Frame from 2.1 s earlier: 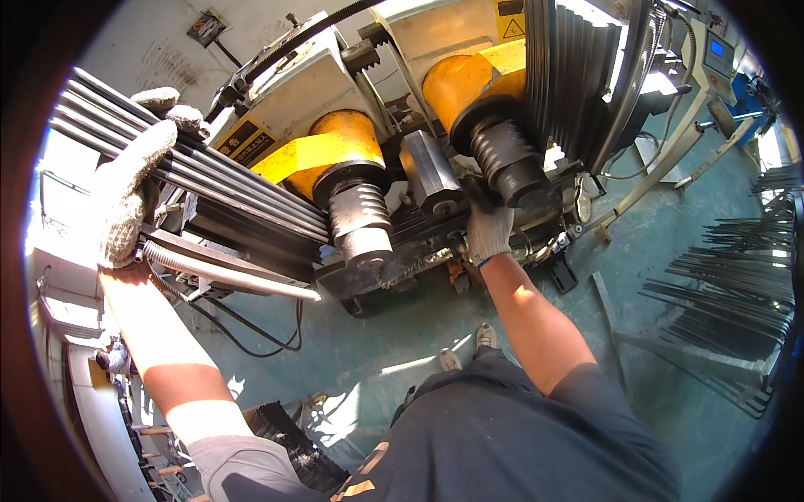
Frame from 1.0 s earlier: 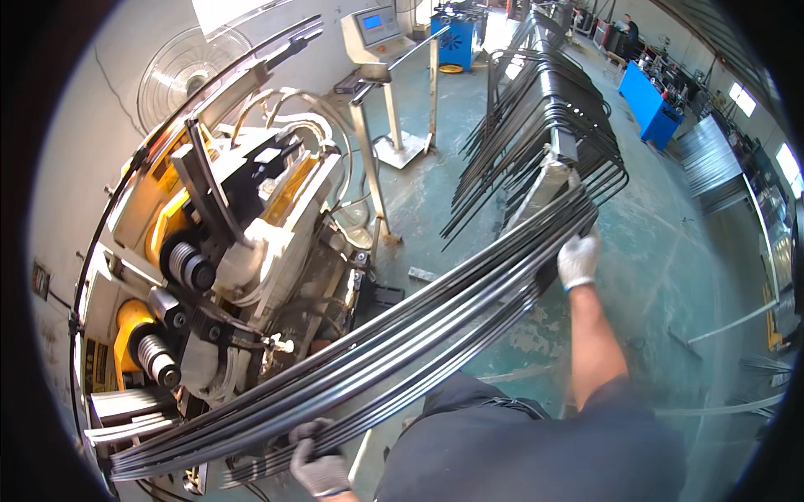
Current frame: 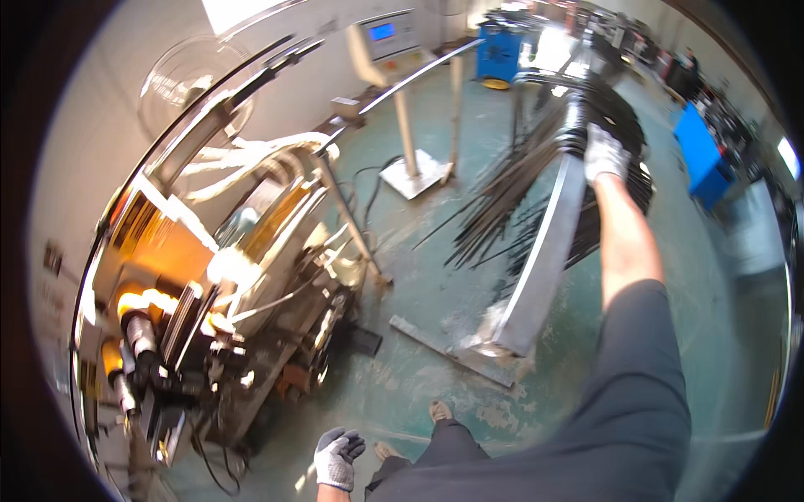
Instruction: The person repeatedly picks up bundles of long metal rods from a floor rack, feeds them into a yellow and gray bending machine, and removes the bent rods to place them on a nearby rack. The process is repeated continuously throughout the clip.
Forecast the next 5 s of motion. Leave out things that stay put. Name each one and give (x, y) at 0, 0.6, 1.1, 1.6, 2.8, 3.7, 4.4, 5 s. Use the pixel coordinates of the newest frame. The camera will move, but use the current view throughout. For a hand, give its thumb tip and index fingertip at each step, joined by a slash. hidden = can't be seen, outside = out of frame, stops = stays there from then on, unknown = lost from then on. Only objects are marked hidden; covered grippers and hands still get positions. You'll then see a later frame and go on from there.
bundle of dark metal rods: hidden hidden hidden hidden hidden outside outside (154, 438)
left hand: (342, 439)/(341, 429) outside unknown
right hand: (595, 140)/(597, 123) (429, 426)/(429, 417) (274, 481)/(269, 471) outside outside outside (232, 444)/(226, 429) (165, 377)/(168, 375)

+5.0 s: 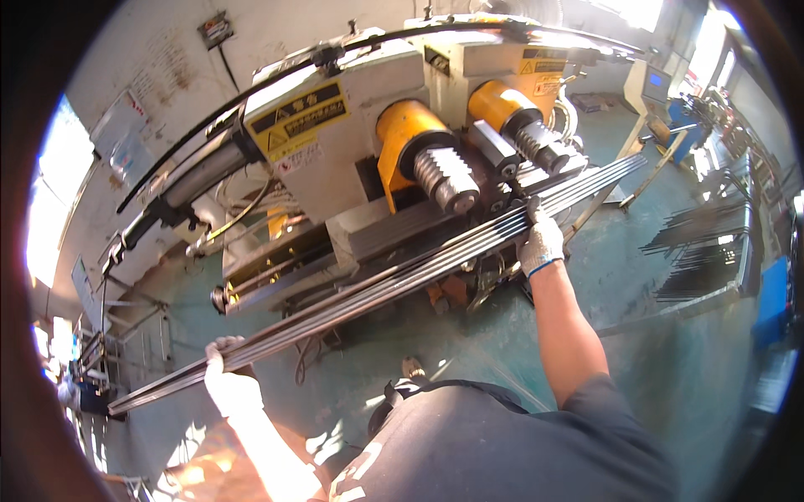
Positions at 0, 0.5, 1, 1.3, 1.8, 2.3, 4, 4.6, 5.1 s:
bundle of dark metal rods: (446, 256) (472, 223) (468, 224) (471, 229) (425, 251) (406, 241) (476, 288) (476, 288) (486, 208)
left hand: (208, 347)/(219, 345) (276, 269)/(288, 266) (262, 275)/(274, 268) (255, 281)/(268, 272) (294, 268)/(303, 261) (190, 324)/(195, 314) (325, 324)/(319, 317) (289, 293)/(303, 276) (246, 297)/(257, 274)
right hand: (535, 195)/(527, 196) (504, 206)/(503, 191) (511, 180)/(489, 194) (525, 208)/(513, 213) (519, 254)/(510, 261) (504, 304)/(501, 313) (507, 286)/(508, 292) (512, 243)/(512, 244) (523, 171)/(509, 172)

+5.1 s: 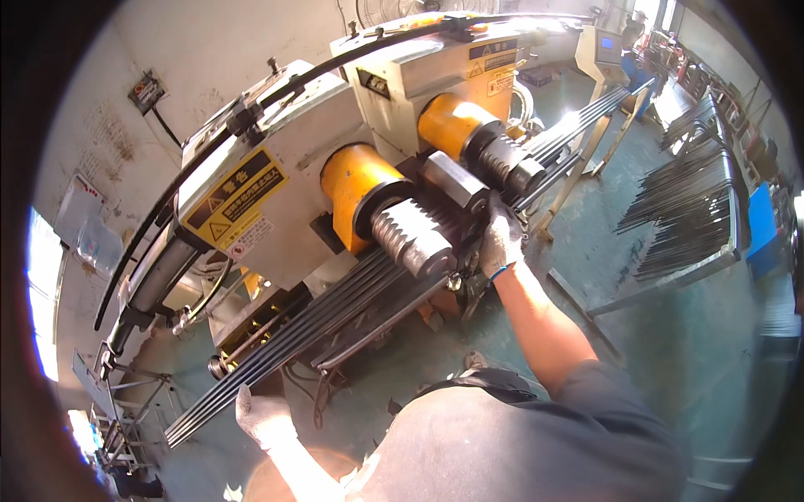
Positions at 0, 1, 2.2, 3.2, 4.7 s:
bundle of dark metal rods: (459, 226) (423, 232) (417, 239) (426, 240) (430, 249)
left hand: (243, 391)/(245, 365) (151, 177)/(142, 166) (276, 58)/(253, 40) (272, 93)/(272, 71) (301, 105)/(292, 73)
right hand: (492, 193)/(476, 196) (468, 183)/(464, 175) (460, 184)/(456, 177) (466, 198)/(458, 195) (470, 195)/(462, 194)

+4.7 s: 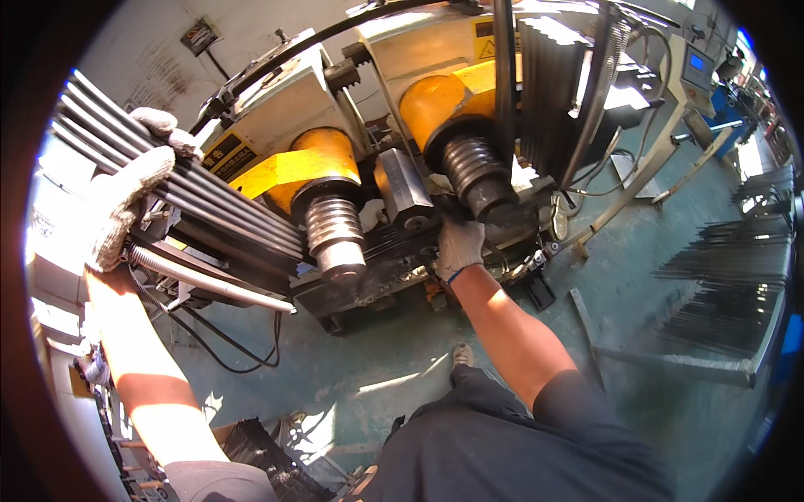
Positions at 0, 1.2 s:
bundle of dark metal rods: (404, 245) (768, 296)
left hand: (165, 158)/(167, 121) (559, 418)/(560, 404)
right hand: (440, 202)/(436, 198) (767, 315)/(771, 311)

